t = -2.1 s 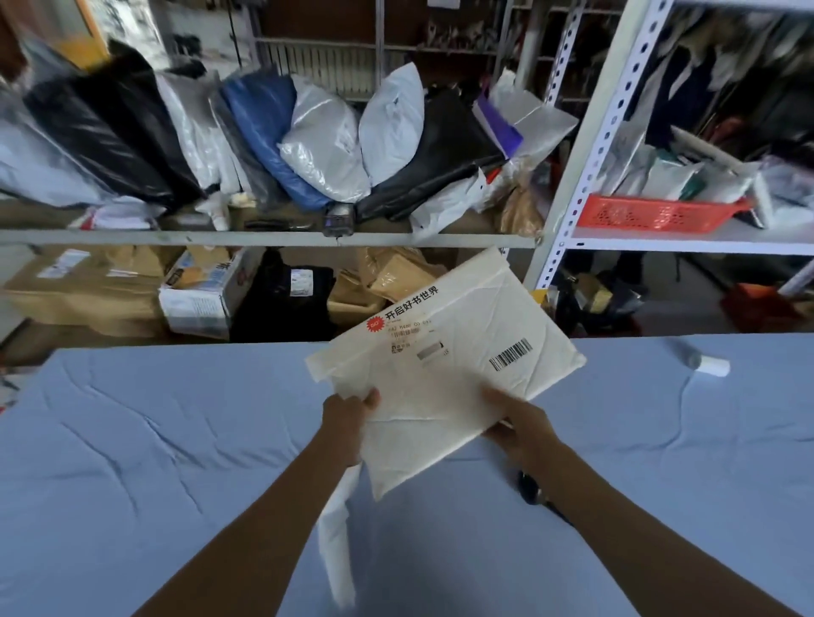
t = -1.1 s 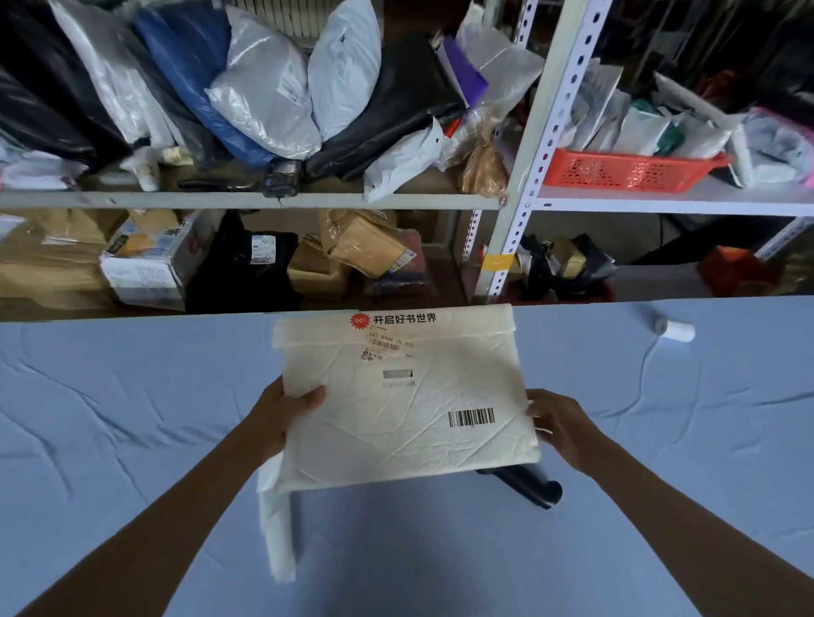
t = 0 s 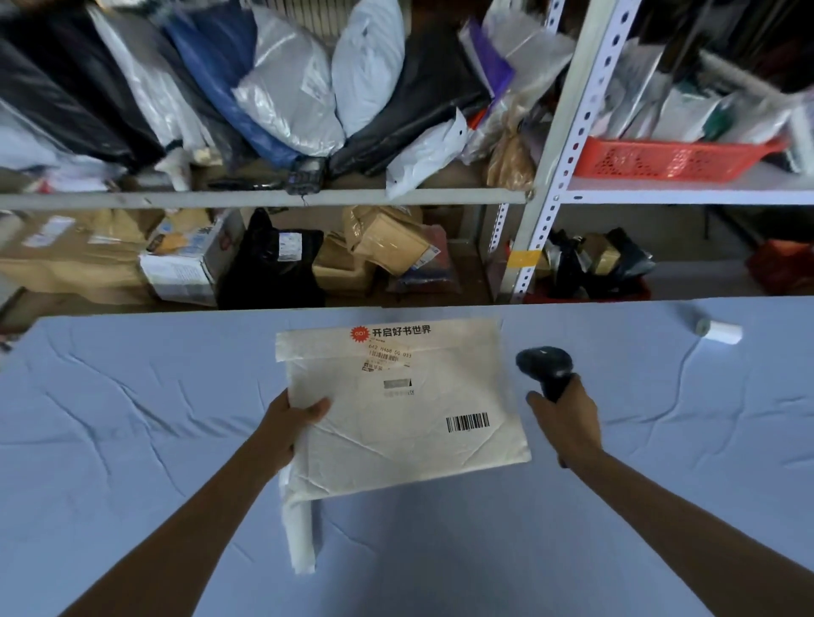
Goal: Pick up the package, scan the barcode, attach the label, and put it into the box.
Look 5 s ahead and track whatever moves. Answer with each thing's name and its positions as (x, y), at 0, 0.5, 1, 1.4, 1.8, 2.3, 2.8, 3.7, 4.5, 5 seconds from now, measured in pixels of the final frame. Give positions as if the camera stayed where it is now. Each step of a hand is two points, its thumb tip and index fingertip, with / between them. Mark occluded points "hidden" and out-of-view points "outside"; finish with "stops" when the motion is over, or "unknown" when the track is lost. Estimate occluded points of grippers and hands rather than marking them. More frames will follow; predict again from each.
white padded mailer: (404, 407) (414, 408) (414, 404) (413, 413) (443, 476) stops
black handheld barcode scanner: (551, 384) (463, 400) (456, 388) (467, 388) (525, 416) (561, 442) (555, 449) stops
white label roll with trailing backing strip: (296, 519) (296, 519) (296, 519) (296, 519) (296, 519) (296, 519) (309, 460) (340, 347) (345, 373) (342, 372)
small white label with Chinese characters: hidden hidden hidden hidden hidden hidden hidden (363, 321) (360, 345) (350, 343)
left hand: (337, 404)/(329, 387) (351, 399)/(343, 383) (351, 391)/(341, 378) (354, 399)/(345, 384) (380, 454)/(363, 443) (336, 484)/(327, 448) (316, 434)/(304, 419) (347, 343)/(345, 313) (357, 374)/(360, 347) (359, 387)/(360, 336)
right hand: (531, 396)/(547, 389) (439, 397)/(439, 396) (433, 388)/(435, 385) (442, 383)/(442, 384) (502, 413)/(519, 411) (539, 449)/(569, 438) (536, 450)/(574, 446) (352, 332)/(356, 315) (360, 359)/(353, 341) (365, 355)/(355, 341)

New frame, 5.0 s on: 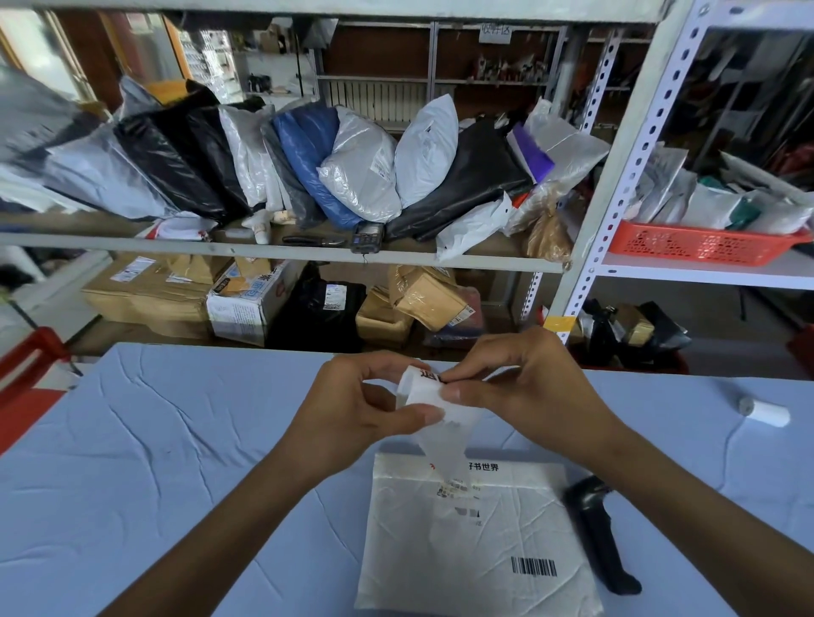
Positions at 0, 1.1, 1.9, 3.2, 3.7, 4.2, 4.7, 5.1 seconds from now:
white padded mailer: (473, 537) (473, 537) (473, 537) (473, 537) (473, 537) (470, 539) (477, 490) (573, 477)
white label roll with trailing backing strip: (427, 399) (343, 506) (301, 495) stops
small white label with Chinese characters: (431, 377) (451, 481) (439, 455) (471, 506) (469, 512) (469, 519) (477, 468) (577, 455)
left hand: (435, 416)/(437, 373) (333, 487)/(327, 473) (368, 445)/(354, 440) (464, 498)/(453, 473) (437, 496)/(405, 470) (411, 522)/(369, 507) (410, 474)/(373, 464) (504, 442)/(474, 417)
right hand: (443, 388)/(436, 376) (455, 462)/(456, 473) (444, 435)/(450, 447) (478, 510)/(492, 496) (506, 520)/(533, 510) (531, 554)/(571, 540) (559, 493)/(569, 493) (678, 503)/(689, 499)

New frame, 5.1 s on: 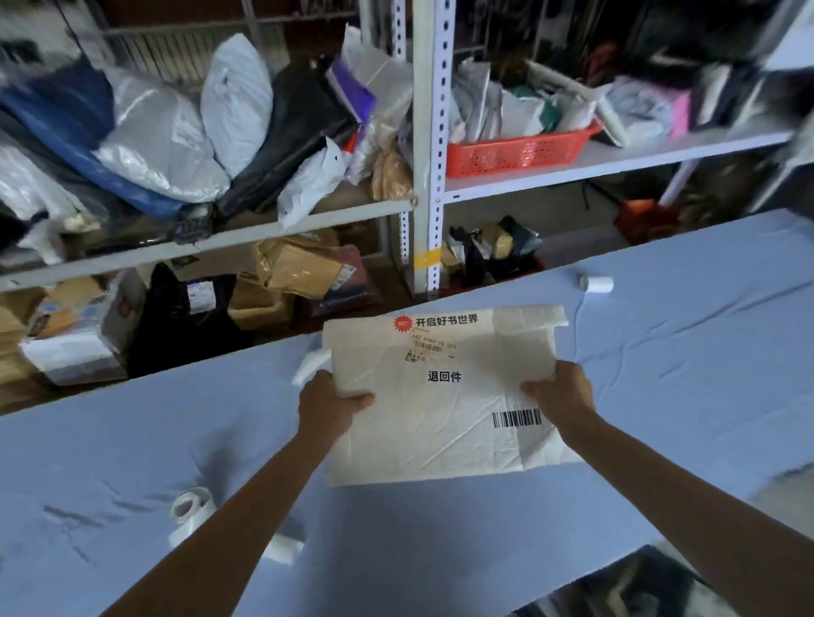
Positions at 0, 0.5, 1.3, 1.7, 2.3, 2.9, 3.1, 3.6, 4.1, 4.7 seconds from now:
white padded mailer: (448, 396) outside outside outside outside outside outside outside outside outside
small white label with Chinese characters: (444, 377) outside outside outside outside outside outside outside outside outside
left hand: (377, 389)/(348, 376) (633, 547)/(594, 498) outside outside/(777, 554) outside/(798, 539) (770, 599)/(725, 549) (739, 596)/(722, 549) outside/(747, 615) outside/(761, 604) outside
right hand: (526, 385)/(535, 379) outside outside outside outside outside outside outside outside outside

